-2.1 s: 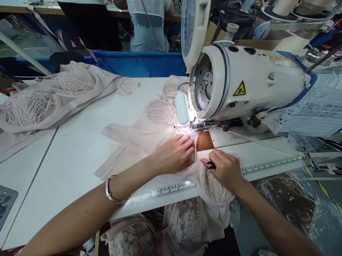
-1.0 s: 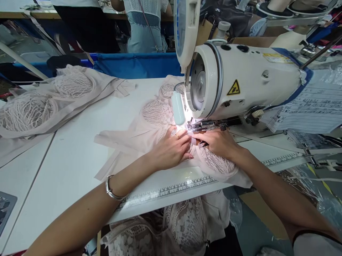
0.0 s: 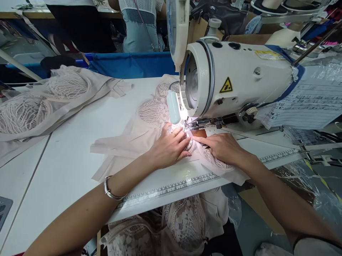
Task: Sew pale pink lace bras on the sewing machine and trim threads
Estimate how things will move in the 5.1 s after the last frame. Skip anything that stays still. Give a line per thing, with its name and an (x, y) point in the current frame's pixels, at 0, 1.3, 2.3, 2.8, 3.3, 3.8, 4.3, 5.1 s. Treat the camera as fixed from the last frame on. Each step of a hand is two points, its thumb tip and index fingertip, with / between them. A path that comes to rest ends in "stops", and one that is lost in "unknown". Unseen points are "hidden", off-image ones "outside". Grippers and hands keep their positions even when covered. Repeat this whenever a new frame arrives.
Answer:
pale pink lace bra: (194, 146) (191, 139) stops
pale pink lace bra: (154, 107) (154, 107) (81, 88) (39, 60) outside hidden hidden hidden
orange and black thread snips: (205, 146) (202, 138) (145, 128) (149, 127) (175, 193) (188, 203) (237, 245) (230, 227)
left hand: (192, 152)/(189, 140) (184, 138)/(184, 135) (11, 56)/(57, 51) outside (147, 231)/(151, 207) outside outside (176, 237)/(162, 230)
right hand: (212, 145)/(192, 138) (202, 135)/(193, 132) (144, 115)/(144, 122) (148, 112)/(147, 124) (156, 203)/(173, 198) (170, 221)/(185, 213) outside outside/(215, 237)

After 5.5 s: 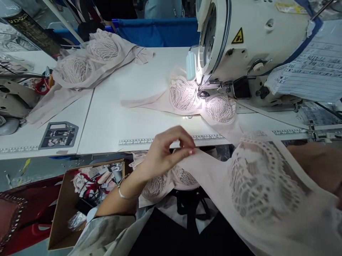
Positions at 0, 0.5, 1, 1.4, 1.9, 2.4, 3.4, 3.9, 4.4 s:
pale pink lace bra: (265, 188) (208, 166) (206, 167) (203, 166) (206, 158) (209, 161) (216, 165) (221, 166) (225, 164)
orange and black thread snips: (220, 155) (222, 164) (223, 165) (250, 160) (251, 151) (268, 150) (256, 151) (259, 149) (271, 146)
left hand: (202, 154)/(198, 151) (206, 159)/(205, 155) (201, 157)/(201, 159) (189, 152)/(187, 151) (183, 146)/(183, 147) (188, 151)/(185, 151) (222, 155)/(213, 160) (220, 154)/(209, 159) (232, 150)/(226, 155)
right hand: (302, 183)/(283, 184) (207, 160)/(203, 165) (213, 156)/(209, 160) (234, 163)/(233, 167) (231, 145)/(237, 148) (241, 151)/(246, 156) (237, 149)/(237, 156) (236, 146)/(247, 148) (249, 140)/(242, 148)

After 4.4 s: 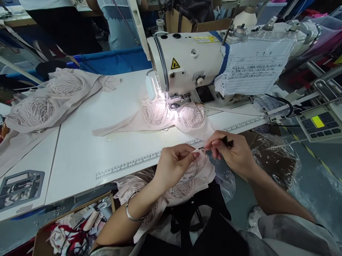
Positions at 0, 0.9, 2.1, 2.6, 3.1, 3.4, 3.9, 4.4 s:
pale pink lace bra: (192, 171) (192, 170) (233, 185) (205, 197) (164, 189) (164, 189) (161, 176) (161, 176)
orange and black thread snips: (227, 142) (216, 147) (278, 190) (216, 176) (191, 170) (193, 169) hidden hidden
left hand: (200, 154)/(198, 159) (201, 154)/(201, 157) (191, 155)/(202, 142) (183, 185)/(188, 165) (146, 195)/(145, 205) (164, 168)/(168, 169) (166, 122)/(167, 126) (164, 120)/(169, 117)
right hand: (209, 142)/(209, 150) (197, 150)/(201, 148) (259, 213)/(243, 185) unknown

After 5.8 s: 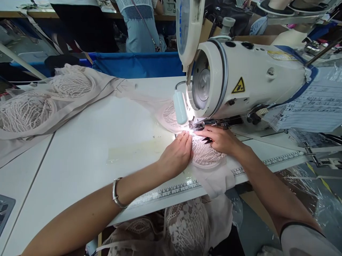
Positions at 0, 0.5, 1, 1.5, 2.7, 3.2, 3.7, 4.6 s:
pale pink lace bra: (192, 139) (189, 137) (187, 138) (185, 139) (173, 129) (173, 127) (171, 123) (163, 114)
orange and black thread snips: (207, 140) (205, 141) (203, 142) (209, 144) (208, 147) (208, 146) stops
left hand: (192, 148)/(194, 136) (181, 139)/(190, 132) (191, 142)/(196, 139) (196, 148)/(197, 145) (185, 138)/(187, 142) (188, 147)/(187, 137) (190, 144)/(192, 144) (180, 134)/(189, 135)
right hand: (212, 137)/(195, 134) (209, 138)/(194, 136) (207, 140)/(193, 137) (207, 137)/(198, 142) (201, 140)/(194, 141) (200, 139)/(195, 140) (201, 139)/(194, 140) (211, 136)/(198, 141)

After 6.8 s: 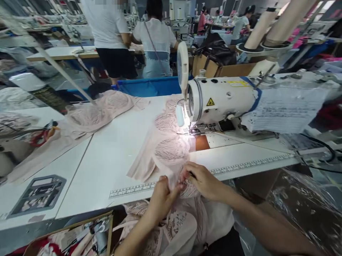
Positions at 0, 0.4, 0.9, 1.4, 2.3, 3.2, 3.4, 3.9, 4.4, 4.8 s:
pale pink lace bra: (176, 174) (192, 173) (192, 171) (189, 182) (181, 173) (200, 162) (200, 159) (199, 162) (201, 165) (200, 166)
orange and black thread snips: (192, 175) (194, 167) (182, 168) (184, 182) (192, 172) (200, 139) (203, 141) (201, 141) (197, 144) (196, 145)
left hand: (180, 179)/(179, 187) (182, 174)/(175, 186) (184, 176)/(182, 179) unknown
right hand: (184, 171)/(186, 178) (183, 163)/(190, 173) (183, 166)/(179, 166) (179, 185)/(190, 189) (183, 172)/(188, 180) (199, 140)/(191, 137) (202, 138)/(199, 140) (197, 139)/(200, 144) (196, 140)/(194, 140) (195, 141)/(192, 141)

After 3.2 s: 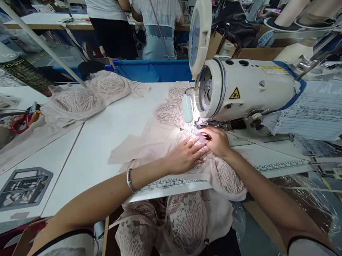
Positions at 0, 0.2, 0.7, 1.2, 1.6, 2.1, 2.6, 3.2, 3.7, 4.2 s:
pale pink lace bra: (206, 164) (206, 161) (206, 165) (208, 169) (207, 169) (207, 169) (207, 167) (201, 159) (201, 158) (200, 154)
orange and black thread snips: (206, 137) (209, 139) (207, 138) (202, 142) (201, 143) (200, 143) (204, 143) (208, 144) (214, 150) (208, 144)
left hand: (202, 162)/(208, 149) (201, 161)/(204, 149) (198, 149)/(196, 138) (201, 156)/(197, 139) (201, 154)/(197, 137) (201, 153)/(196, 135) (193, 149)/(199, 145) (195, 149)/(194, 143) (197, 151)/(198, 149) (198, 150)/(196, 147)
right hand: (205, 138)/(196, 134) (209, 136)/(205, 137) (202, 137)/(206, 142) (202, 137)/(199, 136) (201, 138)/(197, 138) (203, 139)/(196, 135) (204, 141)/(196, 134) (204, 141)/(203, 144) (214, 148)/(205, 139) (213, 144)/(198, 133)

